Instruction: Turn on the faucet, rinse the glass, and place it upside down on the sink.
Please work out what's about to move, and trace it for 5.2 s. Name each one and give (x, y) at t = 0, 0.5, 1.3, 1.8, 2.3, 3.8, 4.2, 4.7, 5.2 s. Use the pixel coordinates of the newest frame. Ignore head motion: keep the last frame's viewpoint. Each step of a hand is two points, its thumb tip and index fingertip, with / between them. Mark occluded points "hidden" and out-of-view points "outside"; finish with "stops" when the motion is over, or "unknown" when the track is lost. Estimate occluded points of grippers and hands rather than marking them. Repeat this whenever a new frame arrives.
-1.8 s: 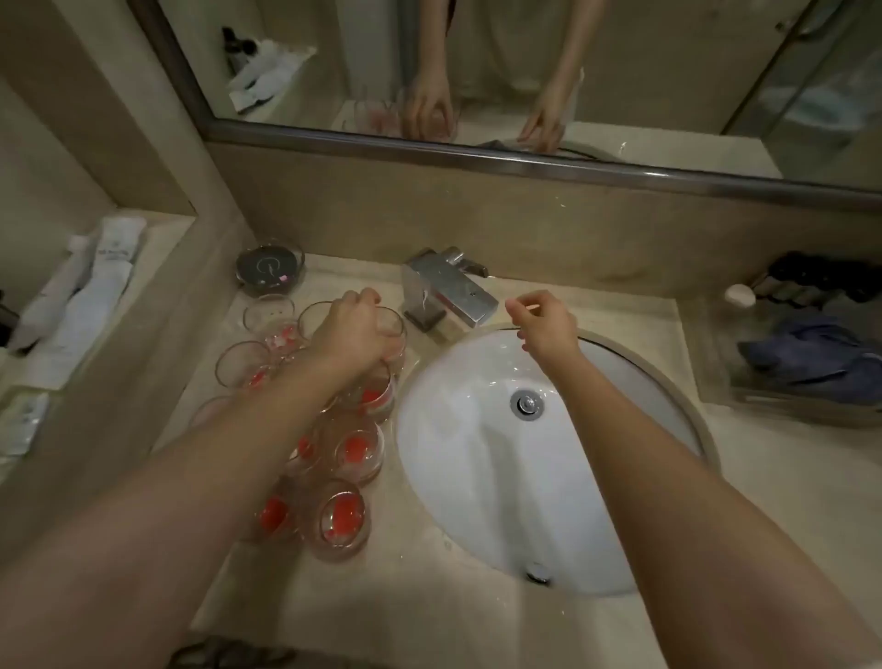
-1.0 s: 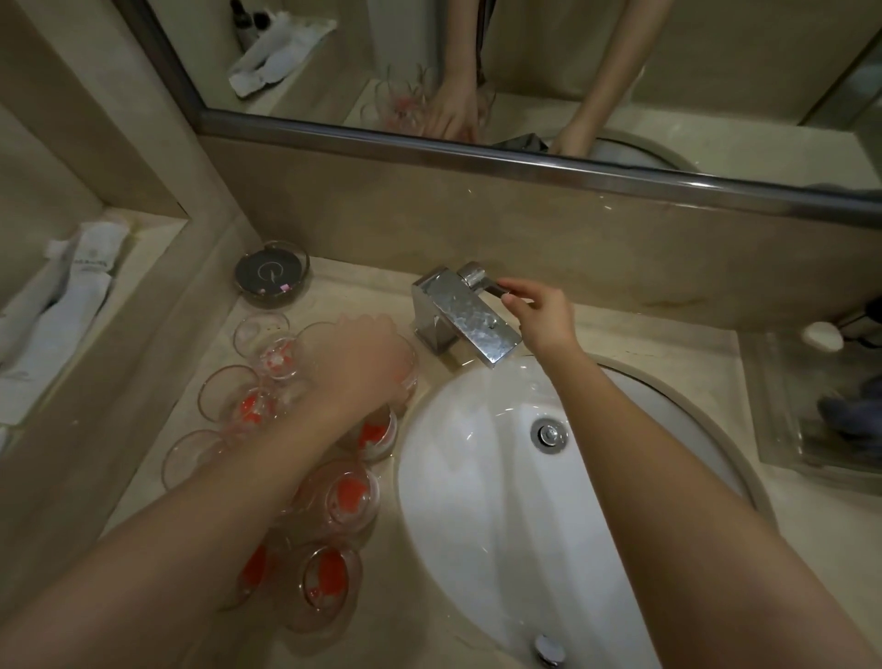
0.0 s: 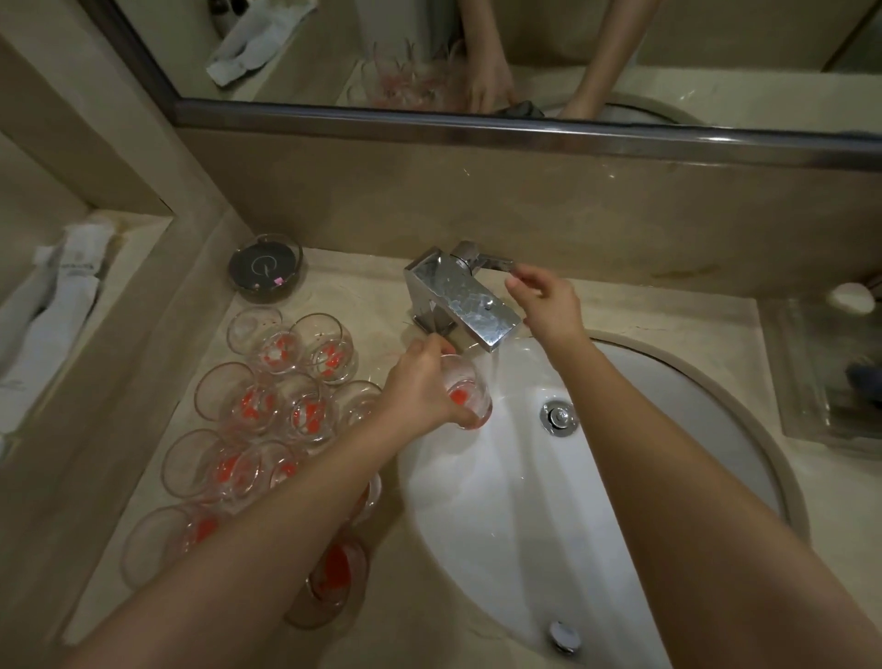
clear drinking glass: (462, 392) (504, 391) (521, 380) (522, 389) (522, 387) (521, 373) (520, 374) (523, 389) (508, 394)
left hand: (480, 419)/(452, 354) (519, 408)/(486, 360) (533, 382)/(542, 379) (535, 373)/(540, 380) (525, 369)/(534, 375) (522, 367)/(530, 362) (531, 375)/(534, 364) (538, 390)/(535, 383) (534, 357)/(510, 344)
right hand: (510, 279)/(510, 270) (524, 368)/(503, 402) (544, 350)/(514, 380) (537, 369)/(520, 386) (526, 384)/(528, 366) (530, 371)/(527, 359) (526, 370)/(527, 357) (540, 356)/(530, 370) (531, 348)/(497, 368)

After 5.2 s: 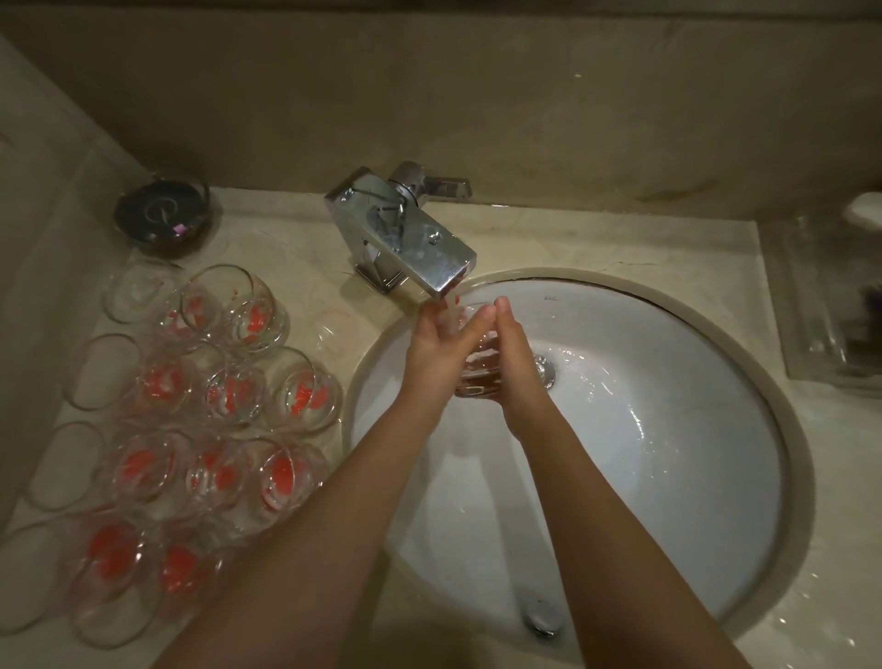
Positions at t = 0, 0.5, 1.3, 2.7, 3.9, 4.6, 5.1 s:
clear drinking glass: (471, 352) (461, 349) (458, 349) (455, 352) (454, 346) (447, 358) (448, 371)
left hand: (499, 305)/(471, 290) (464, 301)/(454, 322) (457, 306)/(464, 326) (458, 320)/(468, 335) (453, 330)/(452, 337) (464, 342)/(448, 339) (466, 349)/(448, 352)
right hand: (496, 294)/(457, 321) (472, 300)/(450, 335) (464, 304)/(435, 340) (481, 307)/(463, 337) (490, 315)/(479, 335) (457, 194)/(462, 175) (457, 223)/(465, 202)

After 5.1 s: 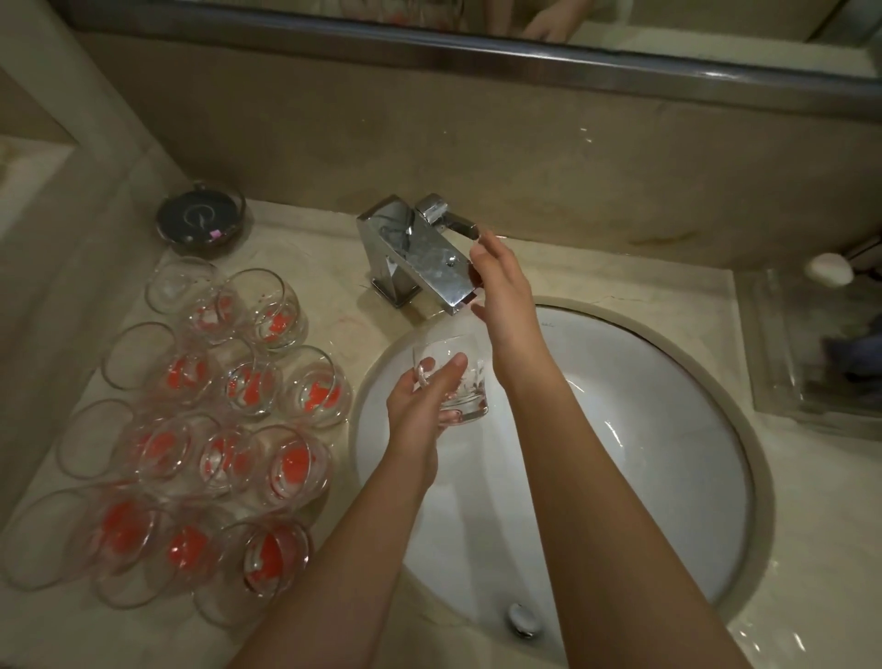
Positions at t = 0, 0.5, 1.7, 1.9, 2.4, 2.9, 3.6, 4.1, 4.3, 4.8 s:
clear drinking glass: (451, 381) (466, 433) (598, 519) (678, 551) outside outside outside outside outside outside
left hand: (469, 361)/(451, 364) (466, 373)/(469, 410) (639, 596)/(640, 471) (707, 624)/(736, 509) outside outside outside outside outside (467, 424)/(484, 354)
right hand: (471, 249)/(478, 233) (469, 375)/(471, 402) (651, 555)/(668, 502) (733, 609)/(777, 544) outside outside outside outside outside (590, 449)/(573, 375)

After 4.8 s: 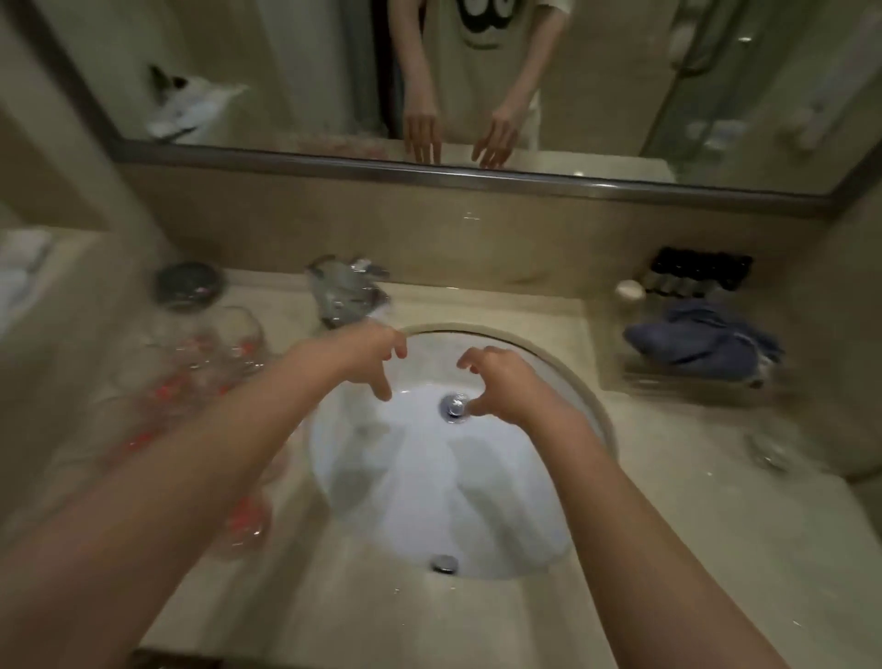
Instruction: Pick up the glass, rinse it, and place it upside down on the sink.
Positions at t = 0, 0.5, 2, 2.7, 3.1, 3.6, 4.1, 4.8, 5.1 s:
clear drinking glass: hidden (270, 382) (371, 365) (383, 361) (384, 360) (397, 359) (412, 358) (419, 356) (411, 359)
left hand: (389, 396)/(403, 353) (264, 402)/(278, 355) (378, 364)/(375, 348) (397, 367)/(380, 340) (396, 365)/(381, 337) (400, 350)/(394, 333) (422, 341)/(425, 354) (426, 351)/(431, 353) (421, 337)/(422, 348)
right hand: (471, 403)/(460, 358) (295, 405)/(295, 359) (388, 273)/(389, 267) (395, 267)/(391, 262) (394, 265)/(393, 260) (421, 340)/(388, 365) (415, 353)/(420, 351) (438, 335)/(414, 353) (429, 335)/(423, 349)

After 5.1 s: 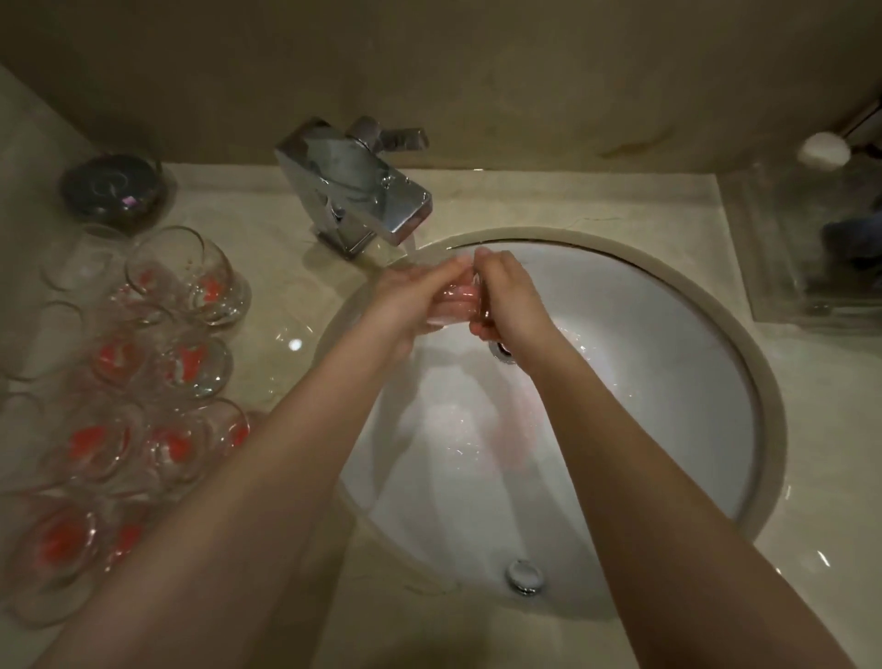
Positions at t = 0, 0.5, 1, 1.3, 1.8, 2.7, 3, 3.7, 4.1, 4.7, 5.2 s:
clear drinking glass: (452, 292) (438, 293) (428, 284) (446, 286) (434, 295) (441, 295) (439, 287) (430, 296) stops
left hand: (466, 256)/(468, 274) (441, 259)/(446, 273) (423, 243)/(435, 270) (452, 269)/(453, 279) (458, 290)/(444, 307) (461, 276)/(458, 291) (463, 268)/(420, 247) (413, 251)/(418, 259) (416, 262)/(415, 258) (407, 265)/(406, 252) (406, 263)/(409, 251)
right hand: (476, 252)/(468, 273) (458, 253)/(446, 277) (440, 236)/(433, 253) (463, 240)/(435, 275) (457, 272)/(435, 299) (471, 262)/(450, 280) (468, 265)/(435, 280) (441, 266)/(442, 282) (423, 268)/(443, 282) (429, 257)/(437, 283) (408, 262)/(425, 280)

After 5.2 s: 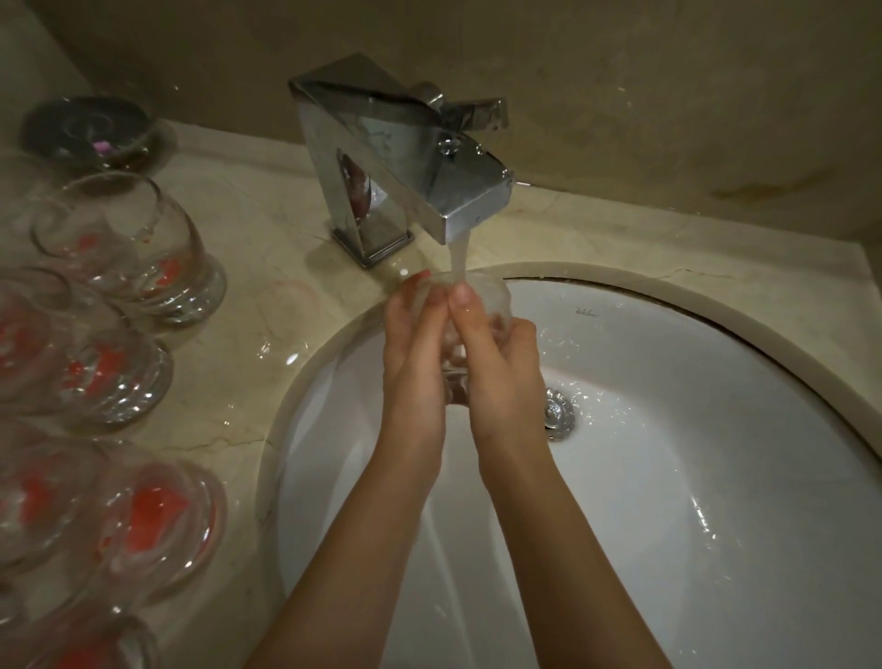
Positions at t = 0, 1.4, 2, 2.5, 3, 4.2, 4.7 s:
clear drinking glass: (462, 337) (460, 341) (464, 340) (463, 339) (464, 343) (502, 384) (571, 477)
left hand: (445, 284)/(448, 272) (458, 286)/(448, 269) (469, 281)/(459, 272) (482, 286)/(458, 269) (480, 290)/(480, 295) (530, 337)/(510, 343) (590, 394)/(593, 454)
right hand: (448, 281)/(463, 314) (472, 273)/(447, 313) (464, 285)/(430, 325) (482, 273)/(455, 311) (505, 297)/(450, 322) (544, 317)/(543, 303) (583, 397)/(577, 453)

